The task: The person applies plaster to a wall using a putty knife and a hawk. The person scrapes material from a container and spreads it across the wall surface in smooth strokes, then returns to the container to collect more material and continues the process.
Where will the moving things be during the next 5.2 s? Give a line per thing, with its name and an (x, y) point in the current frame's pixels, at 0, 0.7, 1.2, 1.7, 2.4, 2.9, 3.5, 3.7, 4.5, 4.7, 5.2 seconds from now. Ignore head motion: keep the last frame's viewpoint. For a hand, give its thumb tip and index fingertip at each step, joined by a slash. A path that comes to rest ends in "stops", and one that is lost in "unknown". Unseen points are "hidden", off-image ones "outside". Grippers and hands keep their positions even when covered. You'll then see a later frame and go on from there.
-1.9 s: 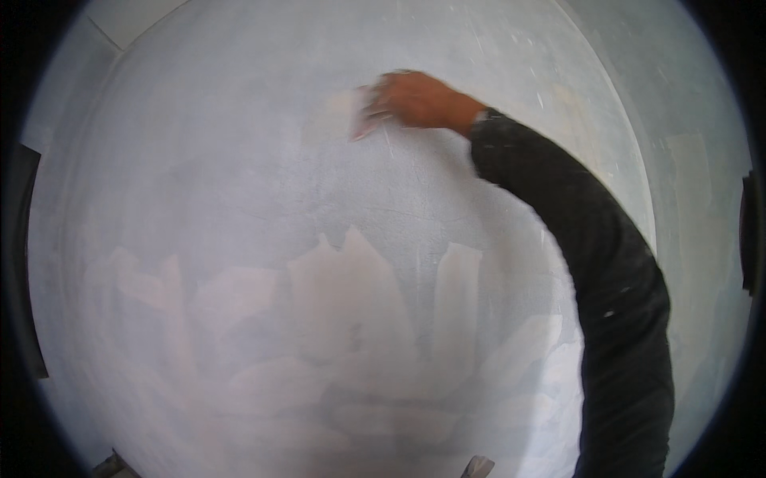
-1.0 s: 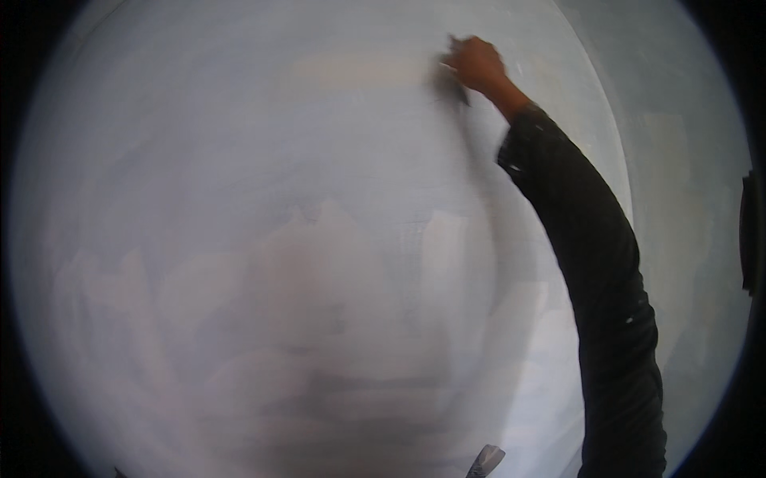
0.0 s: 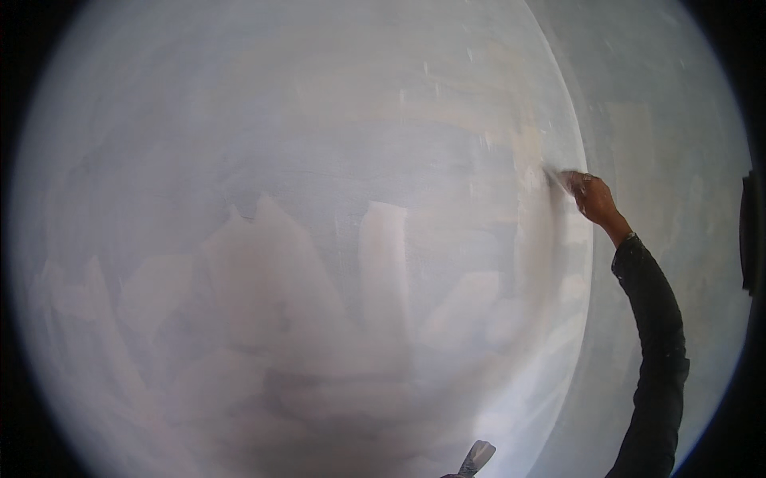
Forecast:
flat rectangular plastering blade: (560, 180) hidden hidden hidden hidden hidden hidden hidden hidden (726, 338) hidden
narrow putty knife: (476, 459) hidden hidden hidden hidden hidden hidden hidden (719, 361) (719, 347) hidden

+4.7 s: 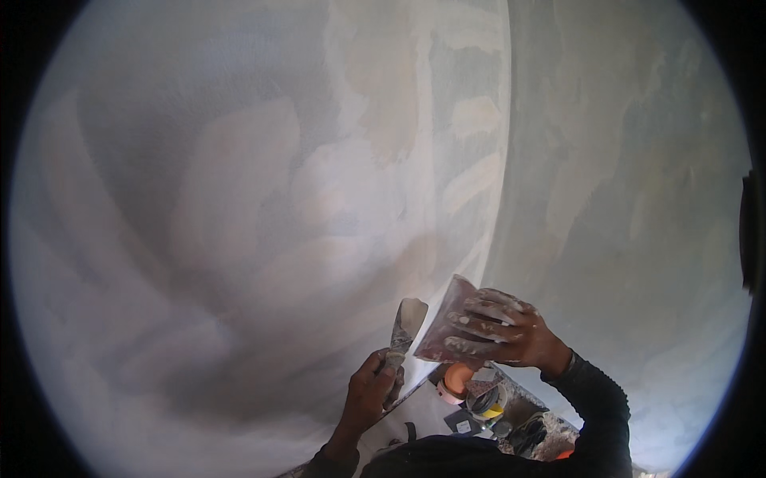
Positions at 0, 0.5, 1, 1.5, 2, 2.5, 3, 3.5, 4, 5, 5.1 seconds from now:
flat rectangular plastering blade: (455, 325) (485, 440) hidden hidden hidden hidden hidden hidden hidden hidden hidden
narrow putty knife: (405, 331) (345, 455) outside outside outside hidden hidden hidden hidden hidden hidden
left hand: (392, 368)/(400, 356) outside outside outside outside outside outside outside outside unknown
right hand: (484, 358)/(462, 347) (491, 457)/(483, 433) unknown

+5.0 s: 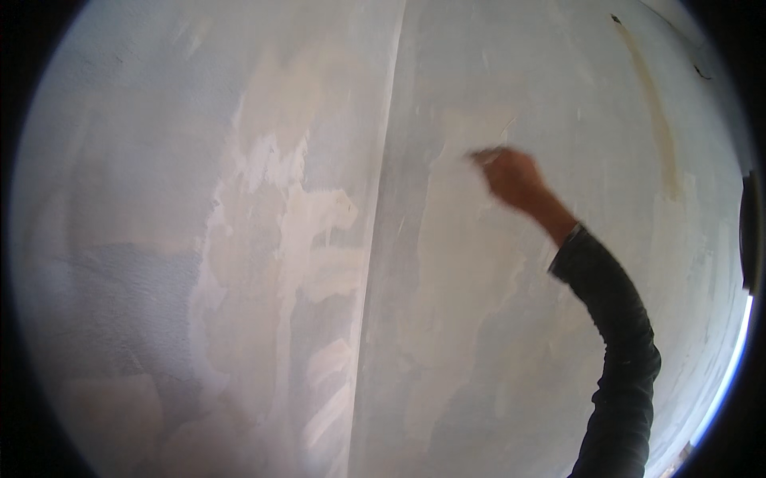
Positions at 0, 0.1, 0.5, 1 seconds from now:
flat rectangular plastering blade: (483, 158) (545, 95) (386, 225) (347, 287)
narrow putty knife: hidden hidden (405, 471) (328, 400)
left hand: outside outside outside (311, 415)/(319, 420)
right hand: (502, 156)/(489, 144) (543, 111)/(536, 100) (398, 237)/(385, 223) (361, 300)/(355, 286)

